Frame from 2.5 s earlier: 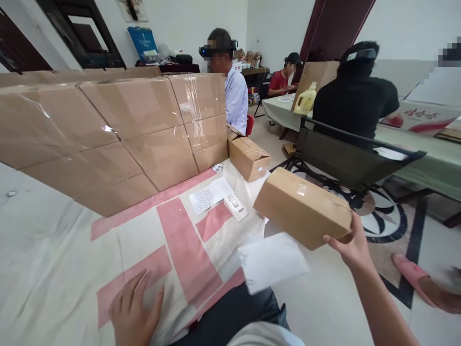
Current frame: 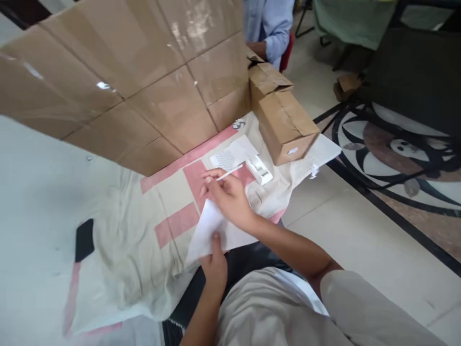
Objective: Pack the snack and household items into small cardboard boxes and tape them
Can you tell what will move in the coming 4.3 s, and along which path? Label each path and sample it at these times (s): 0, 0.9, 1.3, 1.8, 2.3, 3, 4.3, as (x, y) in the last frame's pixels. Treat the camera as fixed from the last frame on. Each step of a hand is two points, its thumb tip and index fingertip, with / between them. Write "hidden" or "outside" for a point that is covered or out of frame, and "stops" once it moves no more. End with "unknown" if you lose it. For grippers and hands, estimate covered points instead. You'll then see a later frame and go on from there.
white paper sheet with drawings: (215, 231) (190, 194) (189, 194) (192, 192) (192, 192) (195, 193) (204, 151)
thin white pen: (230, 172) (220, 196) (220, 196) (220, 196) (220, 196) hidden hidden
small crumpled white scrap: (314, 173) (314, 173) (326, 179) (231, 189) (178, 213) hidden hidden
left hand: (216, 235)/(209, 224) (184, 192)/(182, 188) (186, 192)/(182, 189) (167, 200)/(145, 194) (168, 218)/(169, 216) (183, 190)/(187, 191) (188, 154)/(195, 151)
right hand: (205, 177)/(203, 181) (276, 184)/(275, 179) (315, 172)/(319, 179) (235, 191)/(230, 193) (176, 219)/(180, 219) (205, 191)/(202, 179) (204, 140)/(206, 136)

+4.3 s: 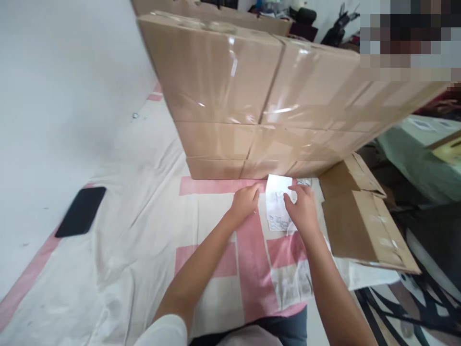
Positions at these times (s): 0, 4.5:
white paper sheet with drawings: (279, 203) (363, 283)
left hand: (256, 191)/(261, 190) (205, 269)/(209, 242)
right hand: (286, 194)/(286, 189) outside/(394, 324)

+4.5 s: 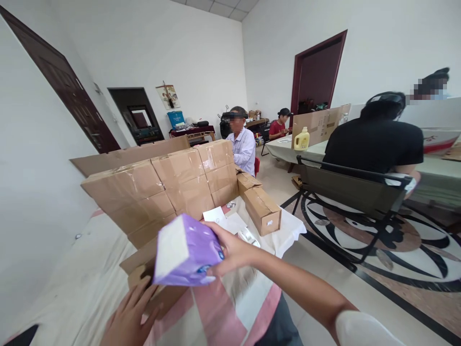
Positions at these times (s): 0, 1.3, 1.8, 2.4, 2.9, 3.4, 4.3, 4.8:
small cardboard box with scribbled flaps: (148, 279) hidden (189, 292) (191, 293) (193, 285) (194, 286) (191, 278) (190, 282)
purple tissue pack: (187, 252) (168, 310) (188, 292) hidden hidden hidden hidden hidden
right hand: (209, 286)/(196, 228) (174, 308)/(158, 300) (208, 271)/(208, 278) (211, 255)/(204, 252) (253, 236)/(249, 233) (248, 240)/(252, 239) (250, 236)/(253, 241) (249, 242)/(264, 248)

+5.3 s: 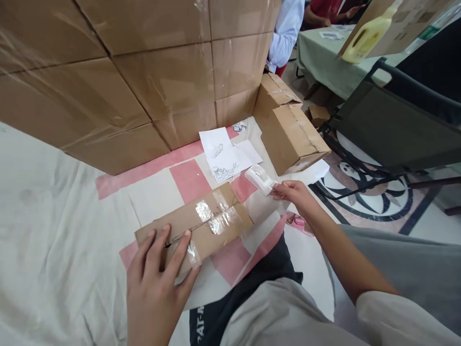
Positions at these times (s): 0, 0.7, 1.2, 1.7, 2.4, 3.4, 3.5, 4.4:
small cardboard box with scribbled flaps: (196, 227) (198, 222) (197, 226) (197, 226) (193, 218) stops
strip of clear tape: hidden (276, 189) (246, 243) (213, 277) (203, 203) (208, 207) (207, 207) (204, 205)
left hand: (191, 257)/(188, 232) (193, 251)/(191, 226) (217, 265)/(212, 245) (181, 317)/(189, 324) (194, 225)/(185, 221) (182, 205)/(187, 195) stops
right hand: (272, 185)/(287, 194) (272, 192)/(289, 194) (255, 258)/(258, 259) (225, 246)/(239, 243) (210, 213)/(195, 197) (215, 205)/(206, 198) stops

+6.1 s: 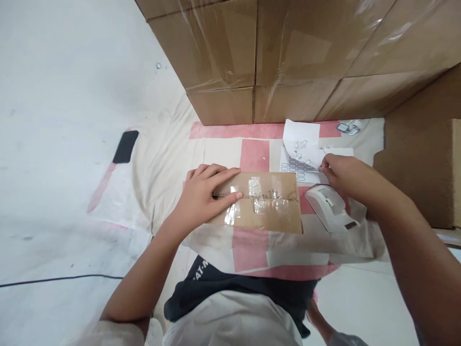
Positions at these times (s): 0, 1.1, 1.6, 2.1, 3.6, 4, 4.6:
small cardboard box with scribbled flaps: (256, 201) (258, 206) (250, 203) (223, 193) (244, 211) stops
strip of clear tape: (255, 193) (259, 206) (249, 197) (228, 200) (272, 217) stops
small white label sticker: hidden hidden hidden (283, 193) (317, 182) (311, 180) (323, 188)
left hand: (240, 193)/(239, 174) (245, 197)/(243, 174) (237, 194)/(236, 172) (193, 194)/(194, 170) (315, 183)/(309, 186) (303, 178)/(299, 183) (295, 171)/(288, 179)

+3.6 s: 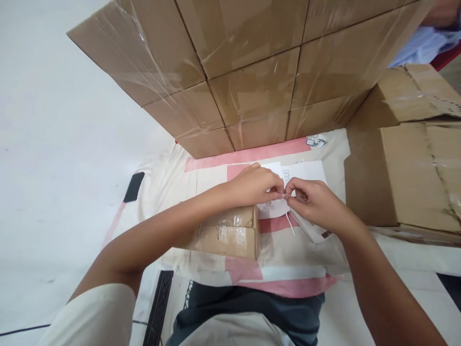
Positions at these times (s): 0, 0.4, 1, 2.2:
small white label sticker: (284, 194) (281, 193) (292, 198) (264, 230)
left hand: (280, 195)/(277, 199) (274, 192)/(272, 197) (267, 187)/(263, 195) (264, 188)/(268, 191)
right hand: (289, 198)/(289, 199) (285, 196)/(287, 199) (294, 192)/(297, 196) (269, 235)/(269, 236)

